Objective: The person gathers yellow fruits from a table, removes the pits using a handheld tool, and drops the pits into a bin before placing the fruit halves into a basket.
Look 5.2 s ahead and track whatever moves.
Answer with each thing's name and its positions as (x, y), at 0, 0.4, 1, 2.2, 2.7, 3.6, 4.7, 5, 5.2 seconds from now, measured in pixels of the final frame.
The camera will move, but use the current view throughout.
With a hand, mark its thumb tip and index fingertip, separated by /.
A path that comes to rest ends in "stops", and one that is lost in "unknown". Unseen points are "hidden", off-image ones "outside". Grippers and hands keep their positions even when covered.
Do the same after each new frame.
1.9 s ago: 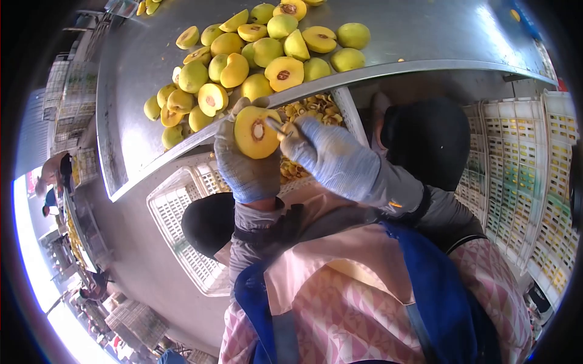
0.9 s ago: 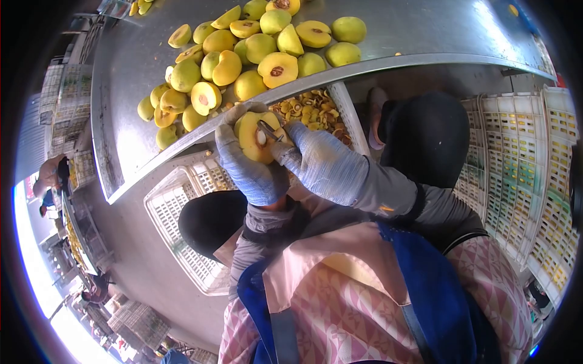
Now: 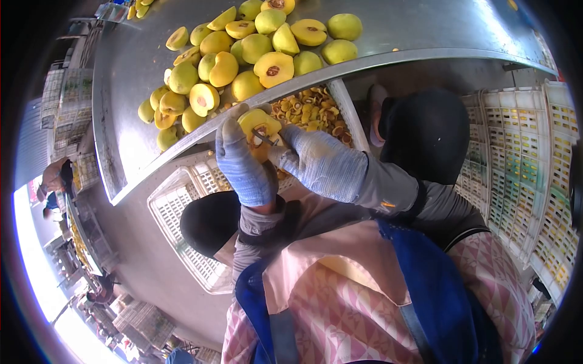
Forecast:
metal pitting tool with wooden handle: (268, 141) (272, 147) (277, 145) (295, 147) (288, 123) (289, 168) (280, 138) (281, 143) (281, 144)
yellow peach half: (260, 133) (266, 134) (272, 131) hidden hidden hidden hidden hidden hidden
yellow peach half: (204, 99) (204, 99) (204, 99) (211, 98) (201, 112) (260, 147) (274, 139) stops
left hand: (220, 129)/(242, 106) (238, 128)/(253, 108) (255, 123)/(260, 113) (215, 105)/(197, 85) (204, 109)/(199, 92) (221, 129)/(246, 108) (237, 137)/(246, 114) (231, 133)/(250, 115) (231, 132)/(253, 115)
right hand: (270, 153)/(277, 143) (276, 163)/(279, 155) (280, 157)/(286, 154) (299, 161)/(307, 144) (286, 145)/(296, 133) (285, 204)/(281, 175) (282, 161)/(290, 144) (282, 166)/(294, 147) (278, 166)/(289, 148)

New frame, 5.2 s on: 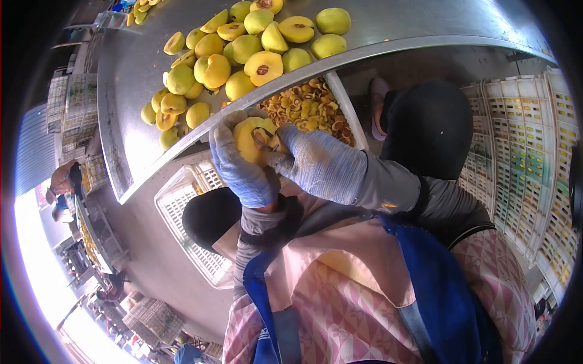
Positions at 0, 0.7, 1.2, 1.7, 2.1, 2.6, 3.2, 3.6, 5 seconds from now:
metal pitting tool with wooden handle: (268, 140) (271, 143) (272, 142) (275, 144) (275, 144) (278, 145) (275, 147) (274, 148) (274, 155)
yellow peach half: (255, 139) (259, 142) (260, 138) (263, 138) (262, 130) (265, 130) (262, 131) (263, 133) (260, 142)
left hand: (219, 132)/(240, 114) (229, 126)/(253, 115) (248, 124)/(253, 110) (230, 119)/(260, 110) (248, 127)/(246, 109) (246, 128)/(247, 109) (237, 128)/(245, 112) (237, 130)/(251, 111) (233, 143)/(250, 125)
right hand: (265, 162)/(278, 144) (272, 166)/(285, 143) (283, 165)/(287, 140) (276, 162)/(285, 141) (273, 158)/(279, 143) (266, 159)/(286, 167) (276, 161)/(289, 144) (279, 159)/(294, 151) (273, 168)/(274, 162)

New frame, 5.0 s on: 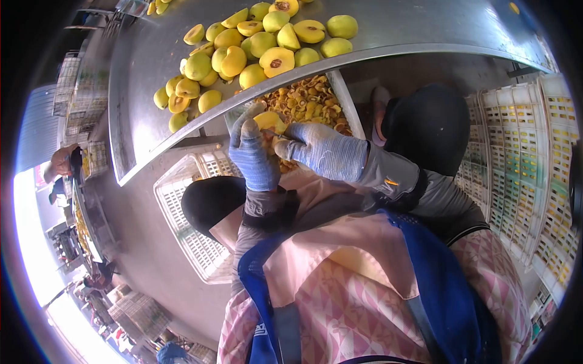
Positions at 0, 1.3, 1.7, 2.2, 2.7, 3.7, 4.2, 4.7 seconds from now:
metal pitting tool with wooden handle: (281, 137) (282, 138) (280, 138) (291, 131) (297, 135) (309, 88) (298, 102) (282, 118)
yellow peach half: (269, 125) (271, 126) (270, 127) (189, 181) hidden hidden hidden hidden
orange-yellow peach half: (233, 61) (233, 61) (233, 61) (233, 61) (233, 61) (274, 105) (265, 124) (252, 130)
left hand: (244, 121)/(260, 109) (248, 120)/(263, 110) (242, 124)/(262, 110) (161, 182)/(176, 158) (235, 143)/(228, 127) (244, 116)/(254, 85) (228, 106)/(248, 93) (210, 122)/(241, 98)
right hand: (278, 148)/(279, 145) (274, 146)/(279, 148) (275, 145)/(285, 161) (293, 141)/(293, 129) (296, 144)/(306, 132) (289, 104)/(287, 106) (279, 121)/(288, 113) (278, 136)/(291, 125)

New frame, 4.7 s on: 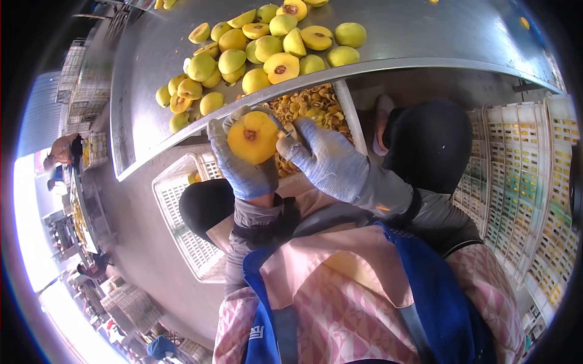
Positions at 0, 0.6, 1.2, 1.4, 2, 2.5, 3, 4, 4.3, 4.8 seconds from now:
metal pitting tool with wooden handle: (283, 129) (277, 135) (280, 141) (282, 141) (280, 142) (288, 144) (283, 149) (283, 125) (281, 126) (286, 121)
orange-yellow peach half: (252, 137) (262, 138) (271, 137) (274, 132) (275, 130) (181, 190) hidden hidden hidden hidden
yellow peach half: (211, 104) (211, 104) (211, 104) (211, 104) (211, 104) (211, 104) (210, 100) (259, 127) stops
left hand: (210, 129)/(242, 105) (222, 125)/(259, 109) (233, 103)/(279, 107) (243, 116)/(270, 103) (259, 118)/(265, 109) (151, 185)/(171, 168) (211, 98)/(198, 91) (224, 120)/(249, 95) (222, 112)/(262, 96) (223, 118)/(248, 99)
right hand: (278, 148)/(292, 136) (278, 152)/(289, 140) (284, 159)/(294, 144) (282, 156)/(293, 144) (279, 153)/(277, 152) (292, 156)/(293, 146) (289, 161)/(299, 149) (281, 141)/(289, 127) (280, 140)/(291, 127) (284, 141)/(295, 126)

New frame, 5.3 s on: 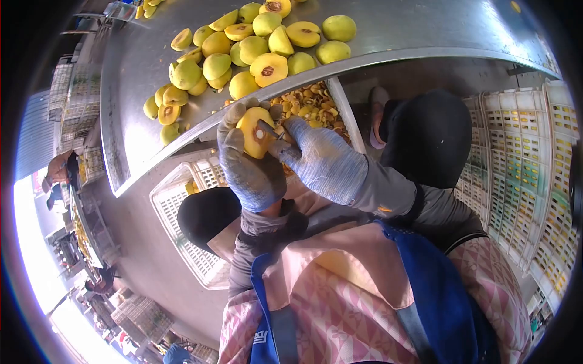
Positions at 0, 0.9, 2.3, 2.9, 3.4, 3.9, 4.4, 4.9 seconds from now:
metal pitting tool with wooden handle: (272, 132) (272, 142) (273, 154) (282, 156) (269, 140) (277, 123) (271, 137) (273, 150)
yellow peach half: (256, 132) (266, 131) (256, 154) hidden hidden hidden hidden hidden
yellow peach half: (169, 114) (169, 114) (169, 114) (169, 114) (167, 118) (259, 144) (260, 140) (264, 147)
left hand: (231, 134)/(242, 107) (233, 133)/(255, 111) (226, 138)/(249, 129) (144, 166)/(138, 161) (171, 118)/(162, 111) (228, 120)/(260, 111) (222, 131)/(250, 107) (223, 121)/(262, 113)
right hand: (270, 151)/(282, 136) (273, 156)/(285, 140) (278, 161)/(273, 166) (289, 163)/(289, 143) (274, 158)/(286, 142) (271, 147)/(281, 125) (274, 158)/(282, 138) (277, 167)/(288, 149)

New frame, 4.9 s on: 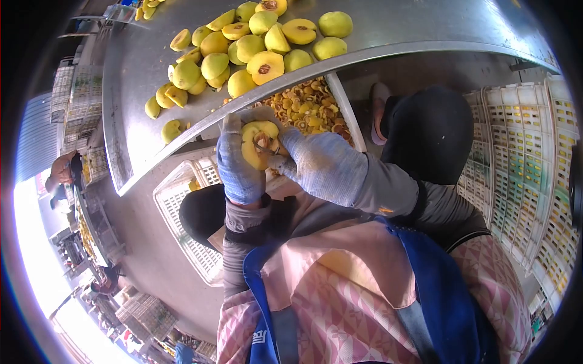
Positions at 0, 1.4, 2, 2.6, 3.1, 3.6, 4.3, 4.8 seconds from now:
metal pitting tool with wooden handle: (269, 147) (274, 146) (275, 144) (279, 156) (272, 133) (268, 137) (261, 145) (267, 139)
yellow peach half: (260, 144) (262, 136) (265, 136) (168, 230) hidden hidden hidden hidden
yellow-green peach half: (172, 131) (172, 131) (172, 131) (172, 131) (168, 120) (187, 129) (235, 150) (253, 142)
left hand: (219, 120)/(258, 111) (256, 133)/(266, 114) (260, 132)/(258, 117) (156, 212)/(153, 211) (178, 124)/(169, 116) (259, 171)/(263, 144) (198, 152)/(232, 126) (216, 139)/(244, 113)
right hand: (272, 164)/(283, 145) (273, 161)/(282, 176) (275, 153)/(282, 152) (290, 166)/(291, 149) (279, 147)/(287, 131) (316, 126)/(312, 110) (259, 163)/(271, 155) (266, 158)/(280, 139)

